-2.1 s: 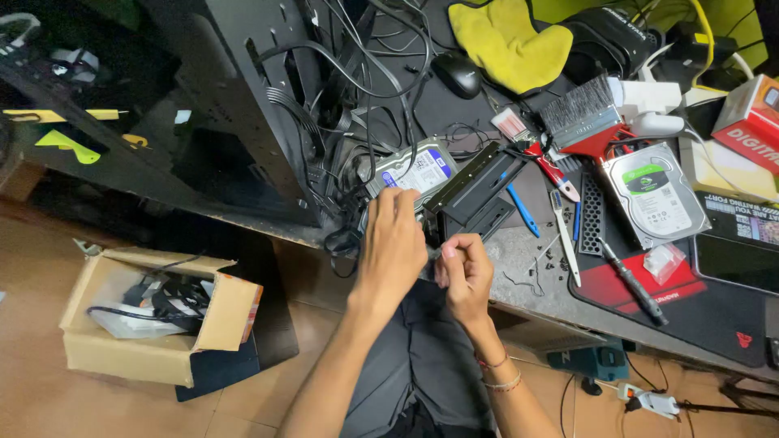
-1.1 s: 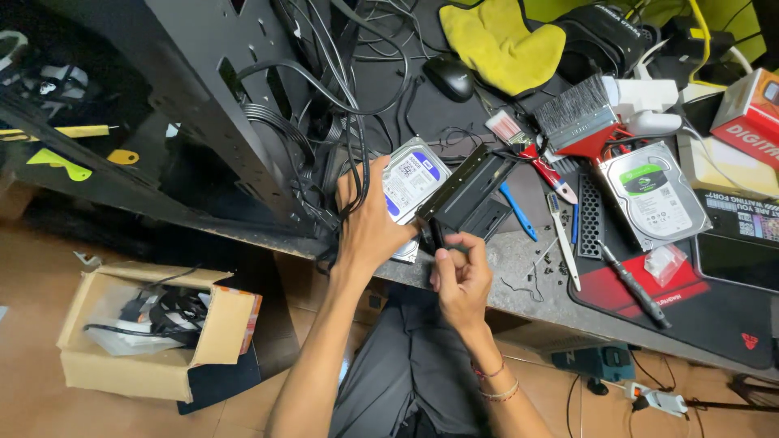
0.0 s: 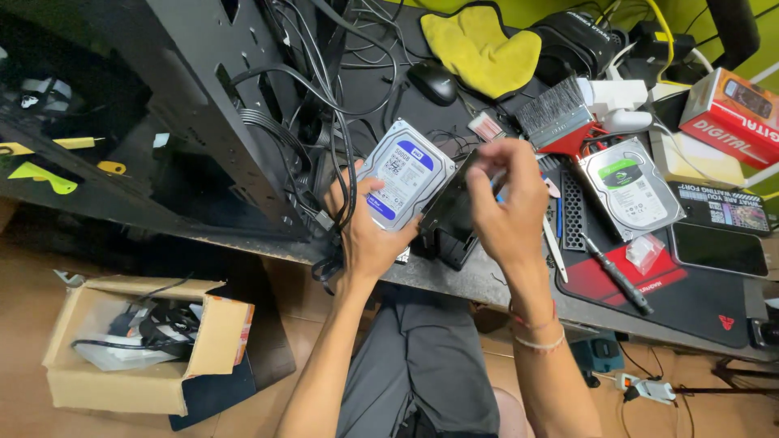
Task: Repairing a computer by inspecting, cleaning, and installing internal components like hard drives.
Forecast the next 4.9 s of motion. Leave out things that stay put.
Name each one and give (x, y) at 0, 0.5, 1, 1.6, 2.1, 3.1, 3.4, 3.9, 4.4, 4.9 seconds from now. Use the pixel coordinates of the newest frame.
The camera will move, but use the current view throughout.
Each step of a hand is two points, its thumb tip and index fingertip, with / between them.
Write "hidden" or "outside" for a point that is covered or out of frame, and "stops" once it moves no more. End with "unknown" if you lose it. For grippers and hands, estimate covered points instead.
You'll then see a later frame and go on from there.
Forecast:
blue-label hard drive: (403, 175) (403, 176) (465, 132) (544, 168) (529, 208) (525, 214) (526, 212) (480, 199) (423, 156) (426, 150)
black metal drive cage: (458, 217) (455, 228) (463, 221) (463, 228) (451, 225) (444, 232) (444, 232) (457, 256) (461, 233) (451, 228)
left hand: (417, 215)/(379, 187) (421, 217)/(390, 187) (441, 241)/(426, 219) (451, 252)/(439, 206) (454, 245)/(437, 208) (463, 247)/(448, 204) (457, 248)/(439, 196) (406, 235)/(408, 213) (446, 249)/(432, 209) (437, 245)/(413, 209)
right hand: (475, 170)/(482, 152) (404, 155)/(413, 137) (494, 110)/(514, 93) (582, 150)/(611, 143) (561, 179)/(565, 168) (564, 186)/(566, 183) (566, 183)/(565, 179) (512, 167)/(518, 156) (441, 125)/(453, 117) (452, 117)/(464, 108)

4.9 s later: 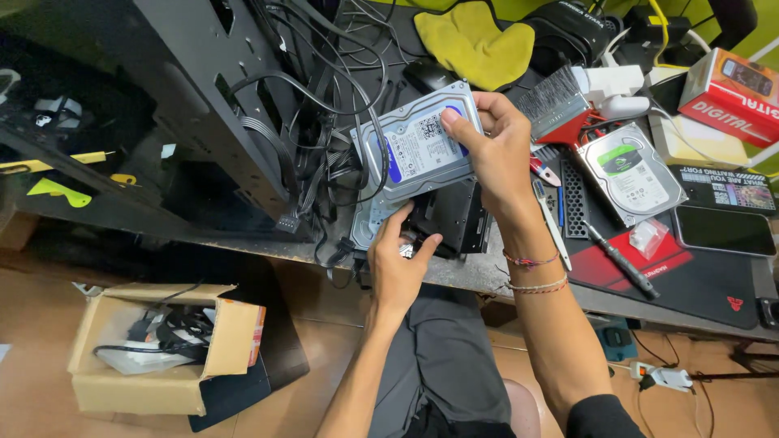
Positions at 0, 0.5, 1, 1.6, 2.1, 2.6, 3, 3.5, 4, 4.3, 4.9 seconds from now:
blue-label hard drive: (419, 144) (423, 153) (465, 194) (483, 240) (485, 251) (485, 254) (487, 256) (492, 266) (489, 269) (485, 266) (483, 280)
black metal drive cage: (448, 219) (439, 220) (449, 197) stops
black SATA data cable: (363, 103) (363, 103) (363, 103) (363, 103) (363, 103) (363, 103) (363, 103) (363, 103) (444, 128) stops
black ribbon power cable: (302, 204) (302, 204) (302, 204) (354, 229) (357, 217) (358, 215) (358, 213) (368, 218) (356, 225) stops
left hand: (436, 236)/(411, 202) (408, 226)/(402, 217) (404, 240)/(393, 214) (424, 216)/(425, 221) (426, 220)/(430, 228) (424, 224)/(425, 240) (426, 229)/(424, 243) (452, 229)/(449, 216) (440, 222)/(443, 229) (433, 223)/(436, 229) (425, 218)/(437, 225)
right hand: (442, 111)/(454, 101) (453, 121)/(458, 117) (491, 164)/(481, 162) (513, 234)/(504, 220) (516, 250)/(523, 231) (514, 253)/(522, 233) (516, 254)/(519, 234) (525, 261)/(524, 241) (522, 265)/(525, 246) (515, 260)/(518, 242) (517, 277)/(516, 257)

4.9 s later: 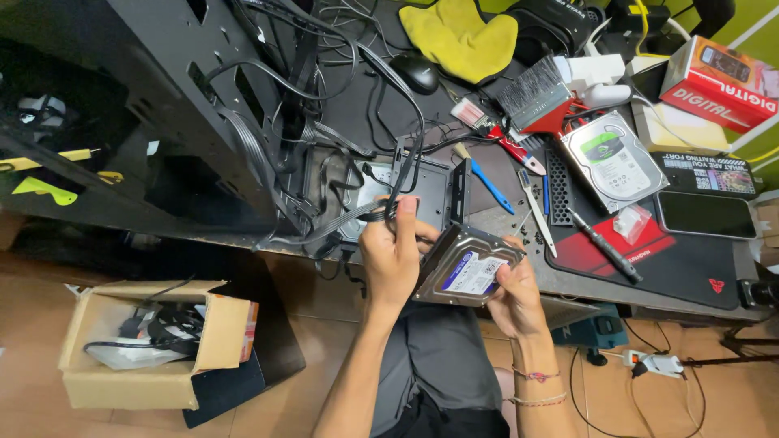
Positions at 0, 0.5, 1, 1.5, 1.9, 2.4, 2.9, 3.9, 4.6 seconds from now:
blue-label hard drive: (469, 266) (501, 258) (539, 239) (564, 249) (536, 229) (532, 250) (526, 259) (473, 238) (452, 240)
black SATA data cable: (416, 112) (417, 121) (431, 115) (374, 118) stops
left hand: (407, 204)/(420, 211) (470, 260)/(454, 202) (562, 305)/(491, 189) (576, 313)/(528, 199) (560, 275)/(506, 183) (481, 196)/(502, 196) (480, 213)/(521, 221) (429, 191)/(495, 198) (401, 209)/(442, 211)
right hand: (502, 262)/(501, 243) (512, 252)/(486, 247) (539, 250)/(501, 239) (571, 250)/(512, 233) (601, 246)/(518, 224) (630, 246)/(551, 212) (634, 236)/(537, 206) (529, 225)/(530, 221) (492, 208)/(504, 199)

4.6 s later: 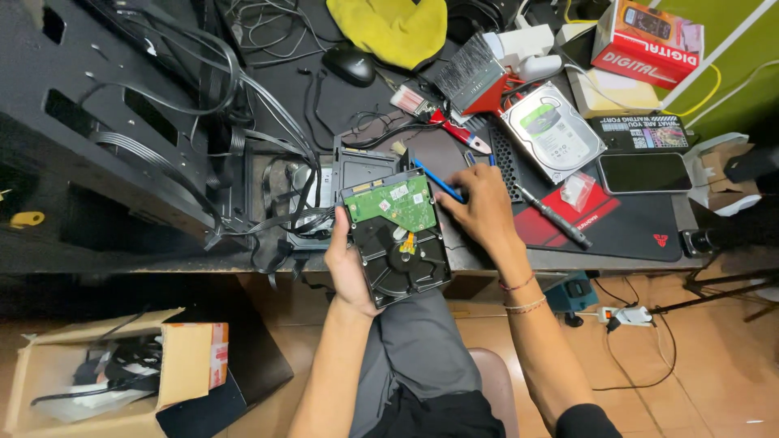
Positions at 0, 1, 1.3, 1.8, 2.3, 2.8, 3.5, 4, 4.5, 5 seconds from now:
blue-label hard drive: (397, 237) (418, 243) (417, 249) (418, 234) (422, 236) (422, 238) (426, 243) (429, 247) (426, 248) (430, 257)
small blue brush: (432, 175) (504, 200) (507, 222) (546, 203) (551, 234) (546, 243) (536, 217) (531, 204) (528, 205) (524, 189)
left hand: (340, 213)/(384, 208) (398, 233)/(421, 197) (401, 241)/(420, 191) (428, 275)/(418, 198) (448, 287)/(411, 202) (450, 290)/(410, 204) (452, 298)/(416, 209) (455, 303)/(420, 213) (452, 304)/(419, 215) (417, 313)/(430, 223)
right hand: (440, 196)/(451, 185) (556, 175)/(542, 170) (565, 185)/(548, 180) (601, 162)/(591, 172) (607, 185)/(605, 196) (602, 189)/(590, 194) (579, 167)/(571, 173) (579, 147)/(566, 167) (577, 146)/(564, 162) (568, 130)/(556, 155)

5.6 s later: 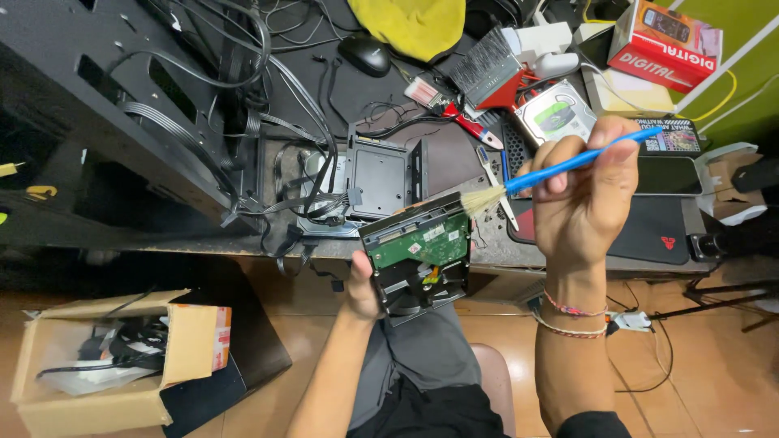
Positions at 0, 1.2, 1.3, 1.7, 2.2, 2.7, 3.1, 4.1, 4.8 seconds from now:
blue-label hard drive: (417, 255) (402, 217) (407, 218) (399, 217) (395, 218) (387, 220) (381, 217) (374, 222) (404, 207)
small blue brush: (561, 167) (501, 225) (468, 213) (462, 238) (458, 266) (507, 209) (533, 217) (446, 146) (446, 146)
left hand: (360, 255)/(413, 240) (336, 202)/(408, 157) (347, 205)/(430, 173) (330, 202)/(414, 167) (327, 202)/(408, 165) (317, 200)/(400, 167) (312, 201)/(388, 160) (333, 216)/(372, 188) (426, 222)/(387, 168)
right hand: (633, 148)/(593, 148) (530, 228)/(509, 223) (495, 230)/(479, 219) (491, 251)/(473, 241) (477, 260)/(464, 262) (537, 215)/(520, 208) (566, 210)/(542, 207) (441, 193)/(426, 181) (449, 219)/(430, 186)

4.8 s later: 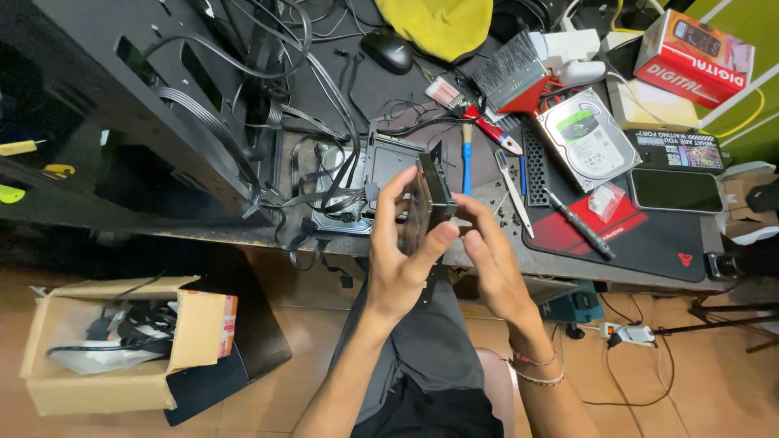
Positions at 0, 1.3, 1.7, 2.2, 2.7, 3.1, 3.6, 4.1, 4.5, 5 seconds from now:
blue-label hard drive: (428, 213) (502, 209) (498, 209) (524, 197) (546, 199) (560, 168) (519, 146) (503, 139) (490, 144) (484, 158)
black metal drive cage: (399, 173) (405, 178) (409, 176) (440, 158) (454, 157) (447, 176) (448, 180) (449, 181) (445, 183) (443, 179)
left hand: (455, 231)/(413, 172) (393, 170)/(364, 152) (393, 165)/(361, 145) (415, 167)/(391, 112) (445, 200)/(406, 144) (444, 209)/(404, 187) (459, 233)/(416, 182) (438, 216)/(421, 183) (434, 211)/(423, 181) (433, 211)/(422, 181)
right hand: (473, 228)/(454, 193) (540, 211)/(493, 170) (529, 209)/(499, 167) (563, 197)/(524, 156) (611, 199)/(568, 148) (616, 184)/(571, 151) (496, 176)/(567, 97) (456, 187)/(550, 93) (444, 190)/(530, 99) (443, 203)/(521, 121)

